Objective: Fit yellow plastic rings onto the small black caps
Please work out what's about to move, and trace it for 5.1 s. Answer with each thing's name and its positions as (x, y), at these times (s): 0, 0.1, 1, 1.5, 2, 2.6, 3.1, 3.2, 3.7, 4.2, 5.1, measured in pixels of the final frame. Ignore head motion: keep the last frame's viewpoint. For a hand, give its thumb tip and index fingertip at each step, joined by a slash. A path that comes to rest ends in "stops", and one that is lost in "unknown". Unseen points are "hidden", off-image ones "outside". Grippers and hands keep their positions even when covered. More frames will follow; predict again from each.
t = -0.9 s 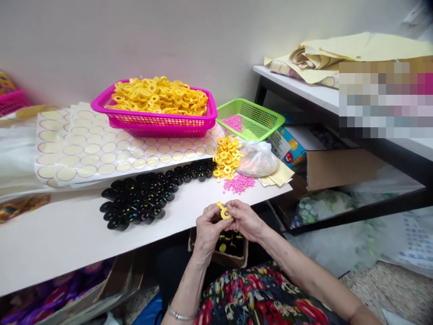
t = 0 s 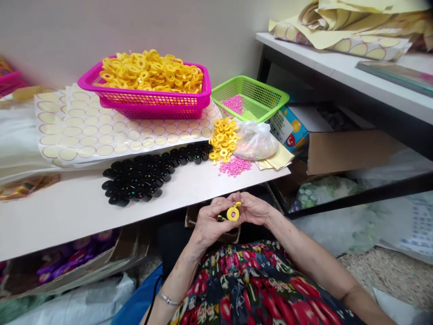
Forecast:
black cap with yellow ring: (232, 214) (233, 214) (228, 214) (213, 217) hidden hidden hidden hidden hidden hidden hidden
small black cap: (156, 191) (156, 191) (156, 191) (156, 191) (156, 191) (158, 187) (198, 186) (202, 185) (201, 186) (202, 184) (197, 180)
left hand: (238, 222)/(237, 207) (238, 222)/(238, 207) (238, 224)/(239, 209) (218, 228)/(217, 208) (164, 192)/(154, 193) (164, 184)/(158, 187) (201, 188)/(197, 184) (205, 188)/(203, 184) (204, 189)/(205, 186) (205, 188)/(205, 185) (196, 182)/(193, 178)
right hand: (236, 197)/(229, 206) (237, 207)/(229, 206) (228, 220)/(224, 209) (211, 226)/(210, 215) (212, 226)/(212, 217) (224, 177)/(222, 179) (209, 176)/(208, 180) (206, 177)/(204, 181) (203, 184)/(204, 187) (206, 175)/(204, 176) (214, 155)/(214, 158)

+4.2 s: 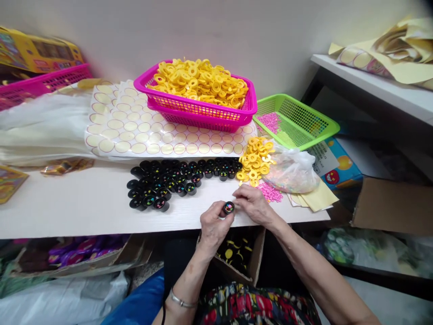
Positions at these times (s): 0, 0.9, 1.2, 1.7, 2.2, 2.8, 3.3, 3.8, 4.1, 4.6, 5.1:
yellow plastic ring with tab: hidden (243, 184) (234, 215) (234, 206) (230, 205) stops
left hand: (230, 212)/(230, 209) (225, 207)/(221, 199) (237, 213)/(236, 214) (220, 210)/(220, 210) (227, 201)/(229, 204) (227, 202)/(230, 208) (229, 203)/(232, 207) (229, 202)/(232, 205) (229, 201)/(232, 206) (230, 200)/(231, 204) (228, 198)/(230, 205)
right hand: (236, 199)/(233, 201) (250, 180)/(248, 181) (236, 209)/(237, 209) (233, 213)/(233, 210) (230, 210)/(231, 210) (232, 210)/(227, 205) (233, 210)/(227, 207) (232, 202)/(227, 206) (231, 204)/(227, 209) (229, 210)/(228, 211) (226, 210)/(230, 213)

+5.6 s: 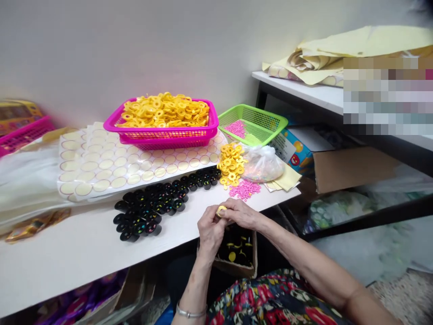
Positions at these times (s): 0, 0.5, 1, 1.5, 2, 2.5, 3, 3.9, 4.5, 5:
small black cap: (221, 212) (244, 231) (243, 234) (249, 241) (252, 244) (252, 242) (232, 255) hidden hidden hidden
yellow plastic ring with tab: (221, 209) (246, 228) (245, 231) (252, 238) (253, 242) (253, 239) (242, 250) hidden hidden hidden
small black cap: (153, 228) (153, 228) (153, 228) (153, 228) (153, 228) (153, 228) (153, 228) (189, 223) (226, 210) (227, 210)
left hand: (226, 216)/(226, 208) (254, 235)/(249, 223) (251, 240)/(244, 225) (257, 245)/(254, 234) (253, 246)/(257, 236) (255, 245)/(258, 238) (237, 259)/(240, 242) (198, 220)/(189, 219) (233, 212)/(226, 206) (232, 213)/(227, 207)
right hand: (221, 213)/(224, 219) (245, 224)/(241, 227) (263, 242)/(242, 223) (251, 252)/(239, 232) (259, 256)/(240, 233) (251, 252)/(244, 233) (239, 262)/(233, 252) (253, 201)/(250, 205) (244, 204)/(244, 208) (245, 203)/(247, 207)

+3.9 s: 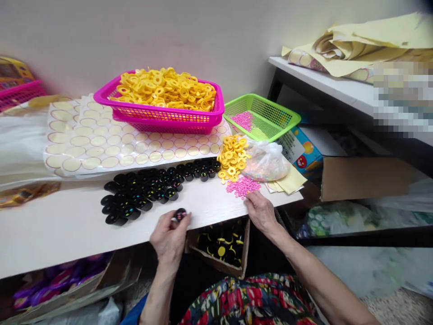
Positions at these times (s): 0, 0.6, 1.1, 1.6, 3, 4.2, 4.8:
small black cap: (179, 215) (220, 206) stops
yellow plastic ring with tab: hidden hidden hidden hidden hidden (223, 185) (221, 203)
left hand: (188, 214)/(179, 211) (227, 210)/(221, 203) (226, 210)/(222, 203) (227, 211)/(222, 203) (225, 210)/(220, 203) (211, 214)/(210, 200) (217, 200)/(220, 202)
right hand: (250, 201)/(246, 204) (240, 202)/(240, 206) (241, 201)/(243, 205) (243, 201)/(242, 204) (237, 177)/(235, 177) (230, 189)/(225, 184) (222, 206)/(220, 206)

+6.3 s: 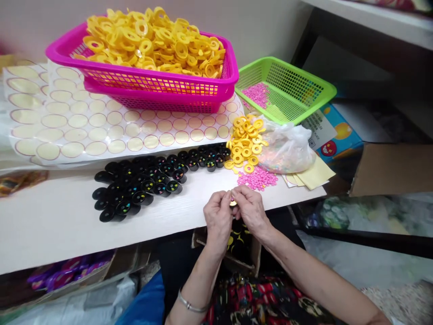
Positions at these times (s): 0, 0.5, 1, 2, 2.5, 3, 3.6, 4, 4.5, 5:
small black cap: (233, 207) (235, 206) (264, 245) (254, 250) (248, 243) (257, 251) (261, 252) (251, 247) hidden hidden
yellow plastic ring with tab: (233, 203) (236, 203) (266, 243) (256, 249) (250, 240) (259, 250) (264, 250) (253, 245) hidden hidden
left hand: (232, 192)/(233, 198) (246, 212)/(240, 201) (267, 247)/(268, 235) (261, 251)/(263, 242) (261, 251)/(255, 235) (265, 255)/(265, 244) (260, 255)/(266, 246) (258, 254)/(258, 243) (181, 199)/(175, 196) (188, 184)/(182, 187)
right hand: (233, 192)/(233, 199) (239, 194)/(236, 200) (280, 254)/(259, 225) (259, 258)/(246, 231) (255, 239)/(243, 233) (257, 255)/(245, 239) (264, 273)/(250, 243) (257, 273)/(239, 241) (220, 238)/(220, 225) (258, 194)/(253, 197)

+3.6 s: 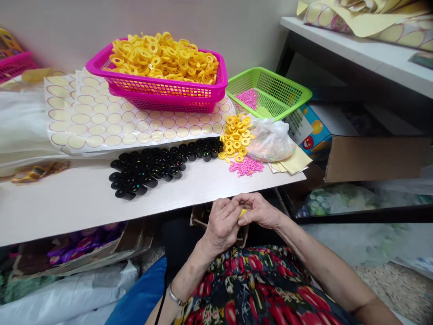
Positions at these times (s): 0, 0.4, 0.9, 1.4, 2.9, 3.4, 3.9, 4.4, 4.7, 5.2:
small black cap: (175, 172) (175, 172) (175, 172) (178, 170) (218, 184) stops
left hand: (241, 219)/(246, 210) (239, 218)/(240, 210) (179, 180)/(174, 179) (185, 169)/(180, 172) (220, 187)/(219, 184) (223, 187)/(218, 182) (222, 185)/(212, 175) (215, 176)/(215, 177) (210, 178)/(211, 180) (217, 177)/(221, 180)
right hand: (241, 226)/(233, 208) (236, 228)/(225, 209) (212, 213)/(212, 205) (243, 176)/(239, 179) (221, 180)/(220, 183) (226, 162)/(228, 163) (231, 158)/(230, 163) (220, 186)/(216, 175) (220, 188)/(218, 184) (221, 185)/(217, 184)

